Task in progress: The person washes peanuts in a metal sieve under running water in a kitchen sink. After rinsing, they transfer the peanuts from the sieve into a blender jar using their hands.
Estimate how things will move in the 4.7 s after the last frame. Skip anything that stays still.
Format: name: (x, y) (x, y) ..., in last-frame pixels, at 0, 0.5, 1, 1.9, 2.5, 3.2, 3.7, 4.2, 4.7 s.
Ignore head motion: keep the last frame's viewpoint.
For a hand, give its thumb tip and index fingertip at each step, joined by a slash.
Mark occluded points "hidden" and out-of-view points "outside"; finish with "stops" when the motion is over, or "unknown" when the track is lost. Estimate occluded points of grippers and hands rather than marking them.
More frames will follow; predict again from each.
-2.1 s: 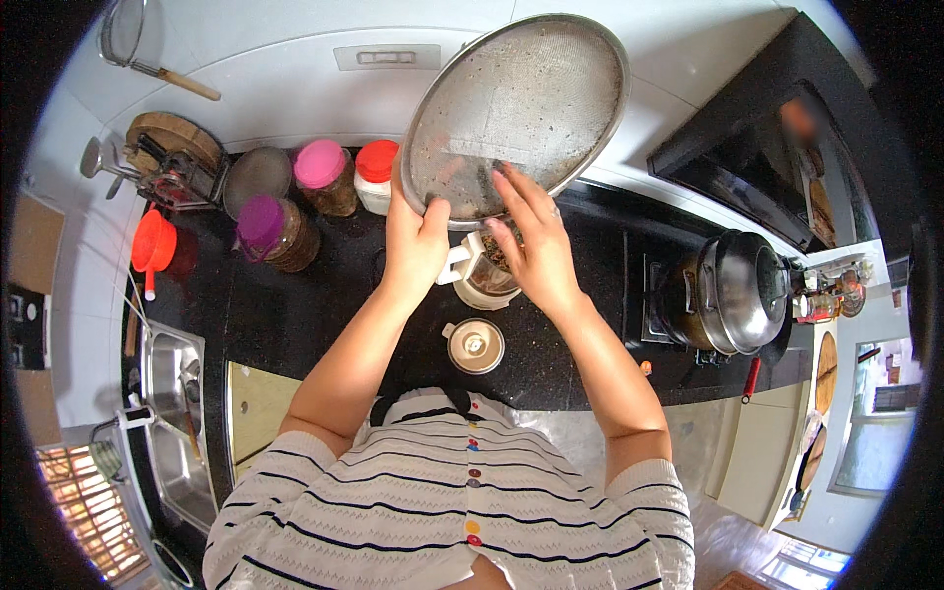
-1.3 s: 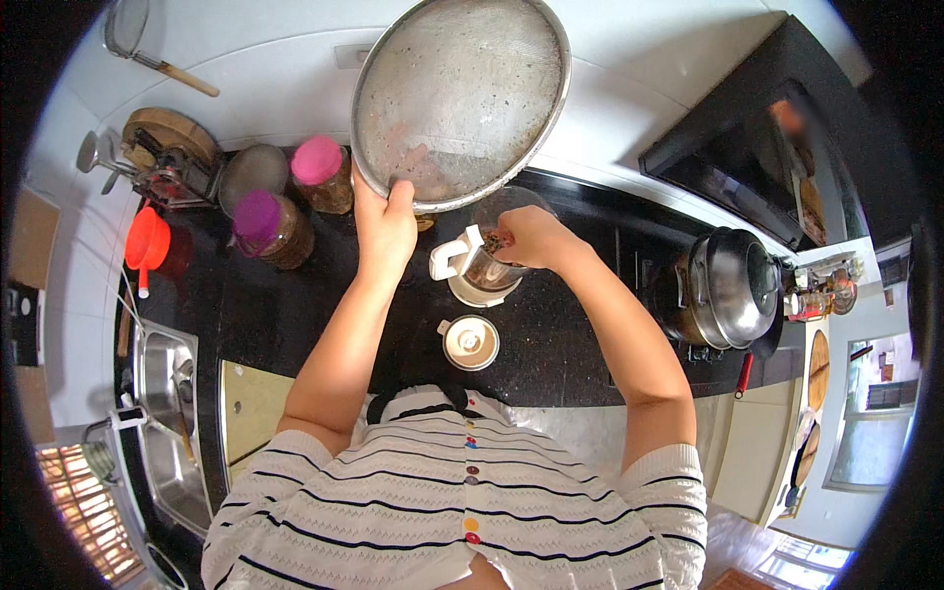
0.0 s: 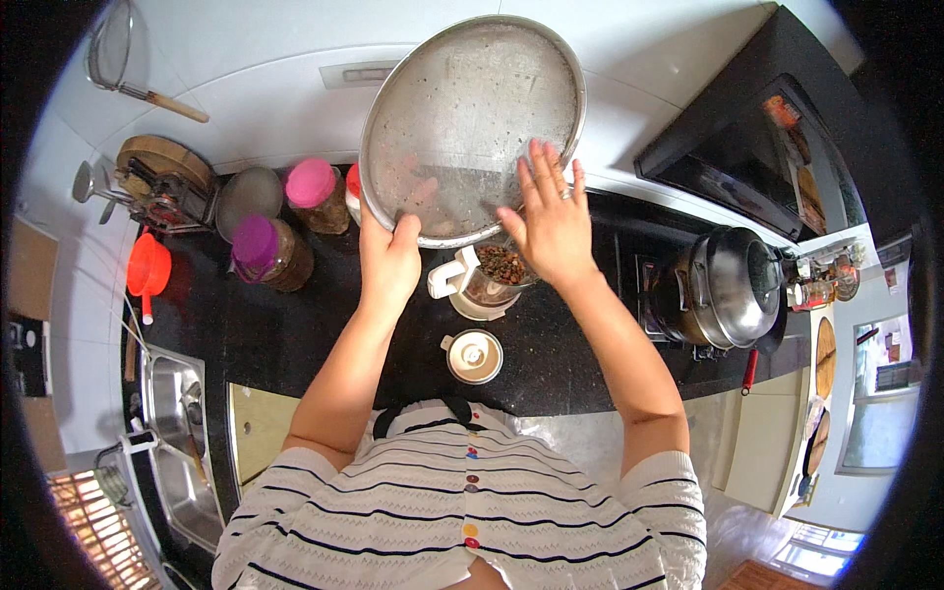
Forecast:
round metal mesh sieve: (472, 130) (506, 137) (504, 138) (513, 142) (430, 136) (393, 134) (354, 164) (279, 251) (206, 342)
left hand: (411, 218)/(393, 162) (442, 228)/(434, 170) (435, 219)/(430, 163) (441, 227)/(418, 161) (391, 229)/(379, 184) (379, 231)/(357, 186) (332, 257)/(314, 217) (269, 330)/(257, 298) (212, 379)/(202, 376)
right hand: (503, 208)/(530, 161) (485, 160)/(495, 97) (509, 232)/(482, 193) (508, 254)/(503, 237) (559, 186)/(560, 185) (520, 246)/(507, 236) (509, 256)/(509, 238) (468, 179)/(483, 209) (129, 243)/(129, 249)

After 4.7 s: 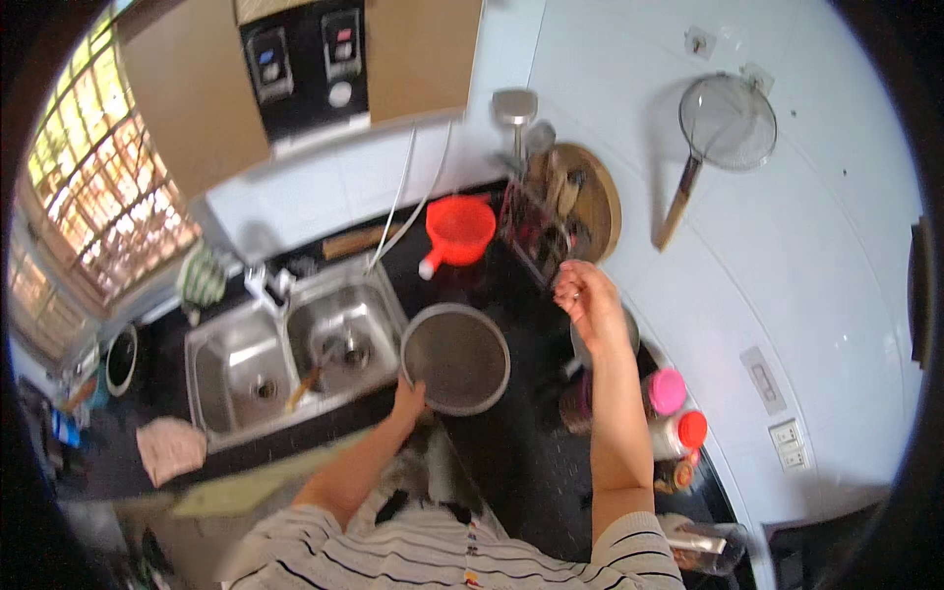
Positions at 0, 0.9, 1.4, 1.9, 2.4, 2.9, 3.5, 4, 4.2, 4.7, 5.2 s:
round metal mesh sieve: (454, 358) (479, 318) stops
red plastic water ladle: (459, 230) (458, 234) (457, 232) (446, 223) (459, 261) (499, 425) (529, 461) (547, 462) (566, 471) stops
white blender with clear jar: (699, 546) (699, 546) (699, 546) (699, 546) (699, 546) (699, 546) (699, 546) (699, 546) (699, 546) (700, 542) (685, 532)
left hand: (421, 384)/(408, 364) (434, 269)/(426, 274) (451, 265)/(447, 269) (429, 266)/(424, 262) (407, 305)/(405, 297) (437, 465)/(439, 455) (475, 491)/(476, 484) (512, 468)/(520, 448) (633, 532)/(654, 503) (663, 558)/(674, 547) (671, 586)/(678, 574)
right hand: (580, 268)/(568, 267) outside (515, 21)/(510, 27) (523, 375)/(519, 372) (529, 412)/(521, 408) (570, 526)/(564, 522) (602, 578)/(595, 574) outside (696, 577)/(695, 575) (721, 552)/(720, 550) (733, 521)/(731, 519)

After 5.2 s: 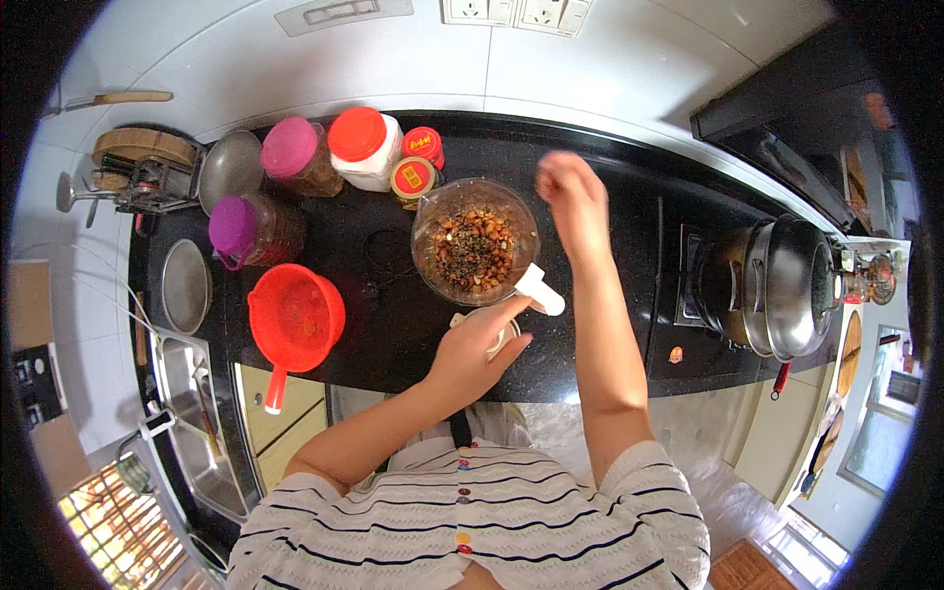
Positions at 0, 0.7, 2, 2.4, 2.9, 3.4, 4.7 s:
red plastic water ladle: (295, 317) (295, 317) (308, 317) (281, 348) (254, 334) hidden (302, 301)
white blender with clear jar: (475, 246) (496, 228) (490, 243) stops
left hand: (524, 337)/(525, 310) (424, 222)/(445, 188) (316, 385)/(311, 376) (286, 433)/(280, 419) (262, 443)/(259, 413) unknown
right hand: (554, 167)/(545, 167) (611, 195)/(603, 198) (457, 357)/(451, 347) (539, 279)/(520, 240) (546, 197)/(511, 187) (533, 178)/(497, 179) (307, 252)/(290, 239)

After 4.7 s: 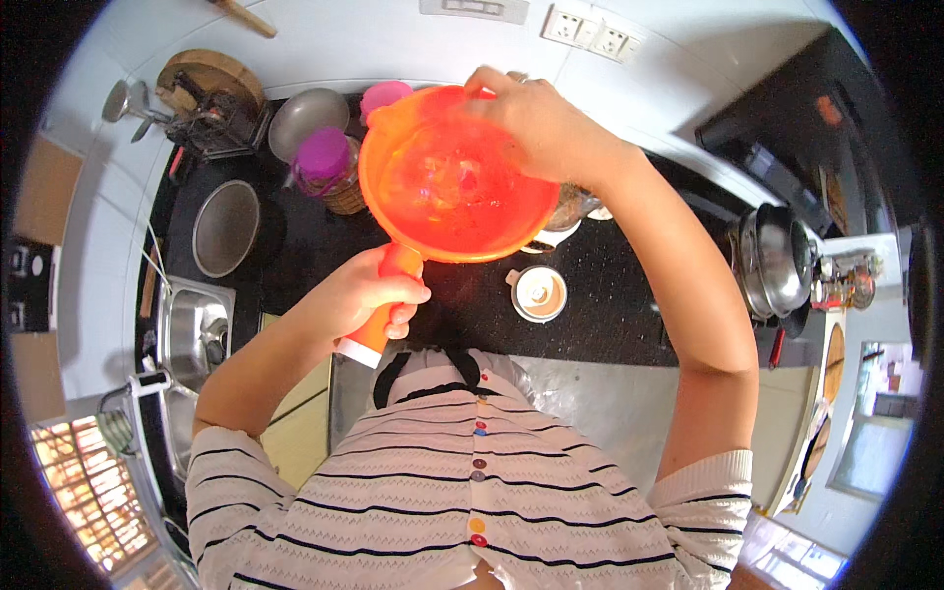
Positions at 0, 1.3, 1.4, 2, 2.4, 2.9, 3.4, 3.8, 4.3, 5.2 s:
red plastic water ladle: (459, 176) (550, 142) (553, 141) (561, 131) (565, 128) (575, 130) (589, 136) stops
left hand: (425, 294)/(416, 278) (458, 224)/(452, 212) (460, 223)/(454, 211) (483, 215)/(469, 202) (488, 214)/(477, 201) (492, 211)/(474, 194) (499, 203)/(482, 193) (503, 201)/(486, 191) stops
right hand: (488, 131)/(474, 121) (535, 199)/(513, 214) (537, 198)/(515, 212) (547, 199)/(527, 208) (554, 202)/(535, 211) stops

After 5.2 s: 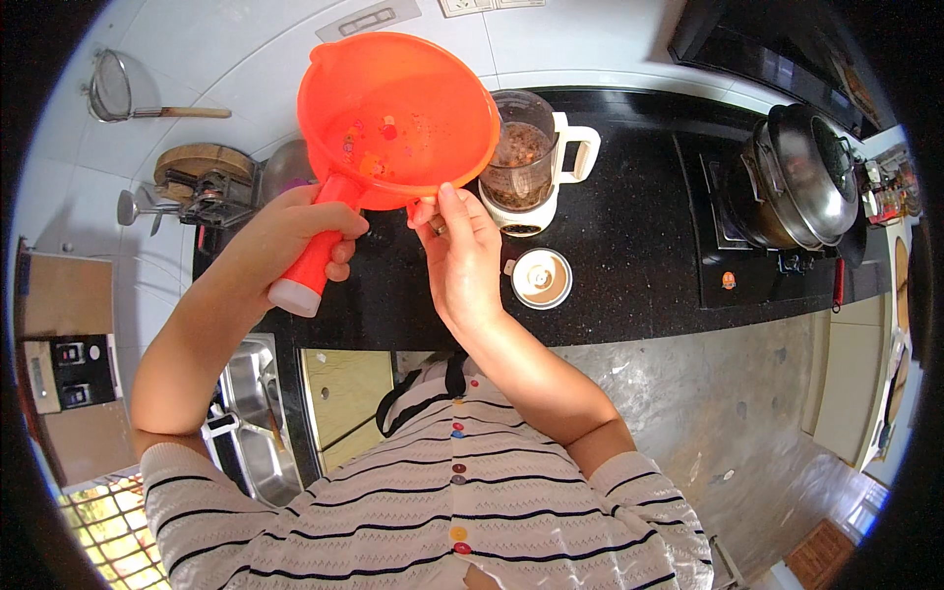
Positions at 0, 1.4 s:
red plastic water ladle: (398, 122) (374, 135)
left hand: (361, 223)/(353, 219) (341, 239)/(340, 231)
right hand: (454, 189)/(433, 206) (428, 193)/(415, 211)

